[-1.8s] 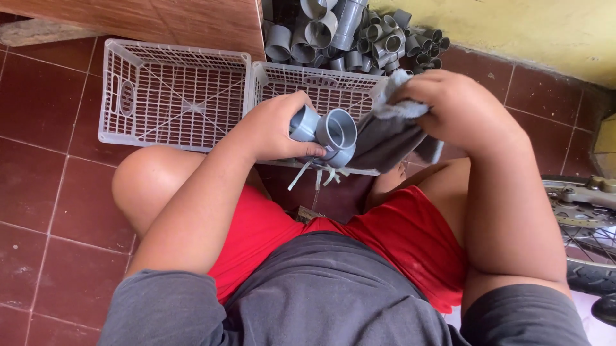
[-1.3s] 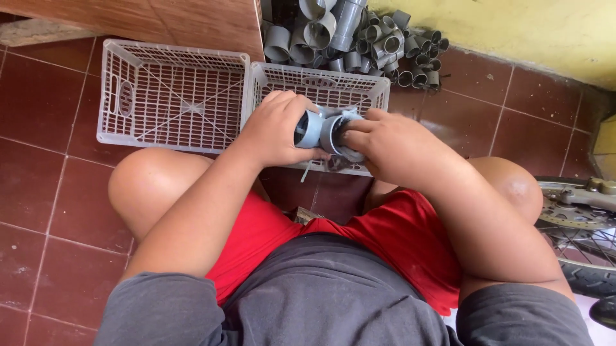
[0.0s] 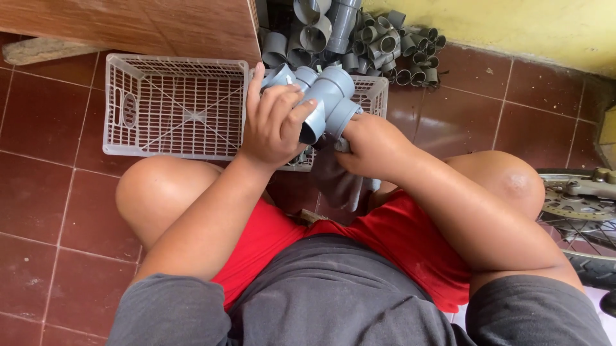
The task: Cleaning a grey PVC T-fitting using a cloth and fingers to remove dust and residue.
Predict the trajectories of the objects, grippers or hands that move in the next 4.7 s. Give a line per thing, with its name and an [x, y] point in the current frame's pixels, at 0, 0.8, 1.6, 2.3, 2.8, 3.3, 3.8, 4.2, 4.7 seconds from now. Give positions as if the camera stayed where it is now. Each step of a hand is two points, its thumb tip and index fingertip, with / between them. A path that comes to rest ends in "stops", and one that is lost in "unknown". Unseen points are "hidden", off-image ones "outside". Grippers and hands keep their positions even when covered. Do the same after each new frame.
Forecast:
string-tied bunch of grey PVC T-fittings: [322, 101] [306, 88] [327, 100] [325, 96] [316, 105] [311, 140] [315, 167] [321, 158] [313, 169]
grey cleaning cloth: [337, 173] [361, 94] [351, 149] [347, 146] [380, 113] [361, 105] [343, 174] [393, 108] [356, 93]
left hand: [315, 131]/[311, 101] [316, 103]/[282, 75] [312, 109]/[313, 97] [319, 104]/[313, 93] [321, 129]/[305, 90] [307, 167]/[314, 123] [316, 184]/[322, 146] [300, 176]/[317, 137] [302, 177]/[310, 141]
right hand: [344, 151]/[339, 136] [368, 104]/[365, 85] [356, 146]/[359, 132] [370, 137]/[359, 125] [373, 93]/[393, 69] [344, 161]/[337, 150] [354, 182]/[346, 180] [425, 113]/[425, 82] [350, 183]/[331, 158]

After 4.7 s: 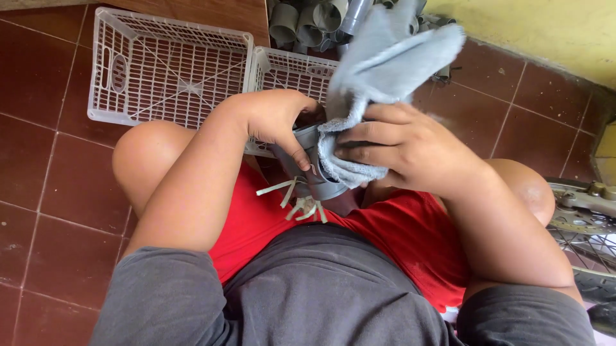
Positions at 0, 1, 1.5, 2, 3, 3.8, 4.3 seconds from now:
string-tied bunch of grey PVC T-fittings: [318, 161] [319, 171] [327, 150] [325, 141] [319, 134] [333, 132] [331, 140]
grey cleaning cloth: [377, 86] [345, 147] [364, 151] [385, 121] [350, 115] [385, 151] [407, 89]
left hand: [305, 169]/[316, 130] [320, 176]/[329, 142] [323, 154]/[341, 116] [312, 148]/[332, 107] [322, 144]/[326, 101] [324, 155]/[337, 104] [315, 154]/[333, 114]
right hand: [360, 183]/[341, 154] [344, 177]/[350, 186] [361, 156]/[377, 163] [381, 156]/[385, 141] [359, 145]/[345, 140] [405, 142]/[381, 133] [436, 74]/[448, 68]

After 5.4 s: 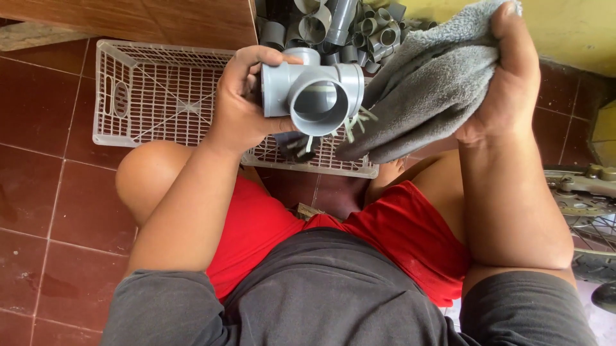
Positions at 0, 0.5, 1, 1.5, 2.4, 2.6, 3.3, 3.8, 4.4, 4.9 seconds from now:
string-tied bunch of grey PVC T-fittings: [313, 94] [300, 80] [303, 77] [304, 77] [296, 84] [296, 81] [314, 111] [319, 120] [322, 115] [330, 102]
grey cleaning cloth: [431, 88] [350, 124] [328, 144] [327, 164] [393, 99] [367, 106] [390, 118] [352, 123] [356, 142] [363, 162]
left hand: [304, 125]/[277, 64] [308, 102]/[269, 78] [303, 100]/[282, 88] [294, 87]/[292, 94] [304, 109]/[260, 91] [302, 105]/[259, 86] [322, 141]/[308, 87] [322, 151]/[317, 97] [330, 143]/[320, 94] [340, 127]/[322, 90]
right hand: [508, 11]/[475, 17] [365, 118]/[368, 101] [346, 124]/[338, 109] [331, 117]/[322, 120] [427, 66]/[441, 62] [370, 97]/[382, 96] [430, 43]/[439, 45] [341, 114]/[339, 104] [351, 112]/[361, 103] [361, 117]/[364, 121]

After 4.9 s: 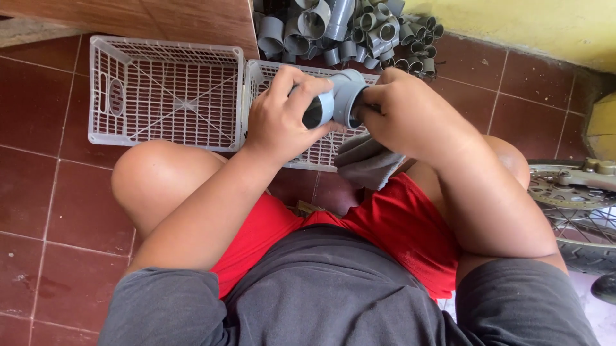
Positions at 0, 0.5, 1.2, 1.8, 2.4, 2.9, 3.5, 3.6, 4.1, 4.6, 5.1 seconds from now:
string-tied bunch of grey PVC T-fittings: [335, 98] [326, 92] [328, 85] [329, 86] [323, 81] [330, 76] [325, 82] [324, 79] [316, 72] [308, 68] [306, 67]
grey cleaning cloth: [368, 159] [403, 108] [357, 149] [356, 132] [334, 168] [346, 127] [367, 123] [347, 150] [317, 137] [337, 132] [311, 143]
left hand: [344, 123]/[327, 86] [333, 116]/[309, 80] [327, 106]/[322, 81] [322, 102]/[316, 79] [309, 95]/[321, 83] [317, 92]/[321, 77] [315, 103]/[301, 68] [309, 101]/[302, 70] [307, 95]/[290, 65] [309, 93]/[275, 55] [299, 95]/[265, 46]
right hand: [366, 113]/[369, 116] [422, 50]/[423, 45] [356, 105]/[362, 103] [359, 107]/[359, 113] [348, 95]/[357, 91] [354, 93]/[377, 96] [378, 67]/[389, 59] [345, 81]/[343, 80] [329, 108]/[324, 92] [347, 90]/[351, 85] [323, 117]/[307, 105]

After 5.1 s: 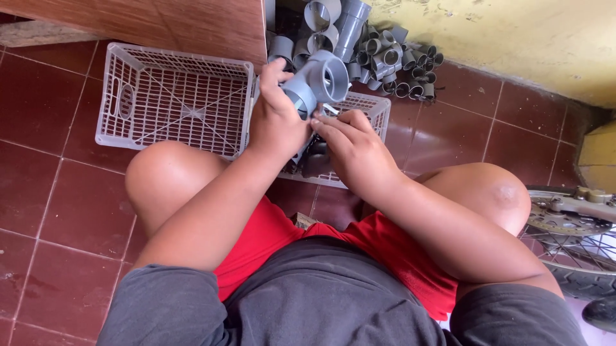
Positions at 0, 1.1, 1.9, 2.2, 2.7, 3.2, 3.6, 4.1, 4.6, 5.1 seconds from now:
string-tied bunch of grey PVC T-fittings: [316, 85] [314, 85] [333, 109] [335, 128] [331, 127] [336, 85] [312, 93] [316, 109] [309, 113] [307, 113]
grey cleaning cloth: [318, 156] [318, 129] [425, 67] [361, 126] [371, 137] [365, 131] [374, 126] [390, 77] [343, 103] [337, 125]
left hand: [307, 110]/[280, 64] [318, 97]/[278, 63] [333, 127]/[320, 87] [338, 148]/[318, 90] [329, 157]/[307, 88] [338, 129]/[293, 54] [333, 140]/[273, 51] [309, 141]/[288, 62] [303, 141]/[288, 51] [302, 153]/[292, 57]
right hand: [330, 131]/[316, 120] [331, 117]/[318, 99] [483, 59]/[500, 35] [376, 105]/[345, 94] [365, 151]/[341, 101] [364, 103]/[374, 98] [374, 121]/[375, 94] [387, 105]/[407, 78] [354, 120]/[349, 110] [353, 121]/[350, 122]

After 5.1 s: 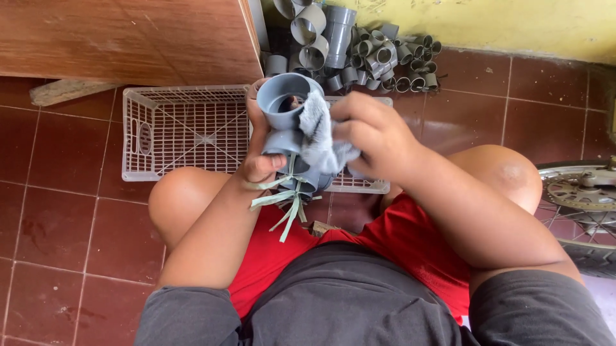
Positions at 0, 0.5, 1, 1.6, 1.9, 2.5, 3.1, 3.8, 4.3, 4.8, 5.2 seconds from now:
string-tied bunch of grey PVC T-fittings: [291, 130] [286, 134] [282, 134] [248, 103] [257, 117] [280, 99] [310, 121] [320, 140] [277, 120] [267, 118] [286, 104]
grey cleaning cloth: [322, 136] [323, 118] [321, 109] [310, 88] [308, 83] [336, 94] [360, 141] [373, 143] [356, 116] [466, 66] [334, 111]
left hand: [291, 168]/[270, 80] [285, 174]/[269, 83] [275, 184]/[257, 100] [226, 144]/[209, 60] [218, 92]/[237, 66] [263, 130]/[237, 54] [304, 164]/[262, 78] [310, 152]/[267, 71] [259, 130]/[208, 54] [247, 146]/[193, 57] [283, 153]/[229, 66]
right hand: [337, 130]/[333, 131] [330, 126]/[325, 127] [313, 122]/[324, 122] [296, 138]/[301, 142] [311, 105]/[302, 107] [336, 138]/[325, 135] [377, 198]/[352, 182] [404, 164]/[362, 131] [373, 85]/[355, 90] [506, 18]/[444, 1] [342, 130]/[331, 107]

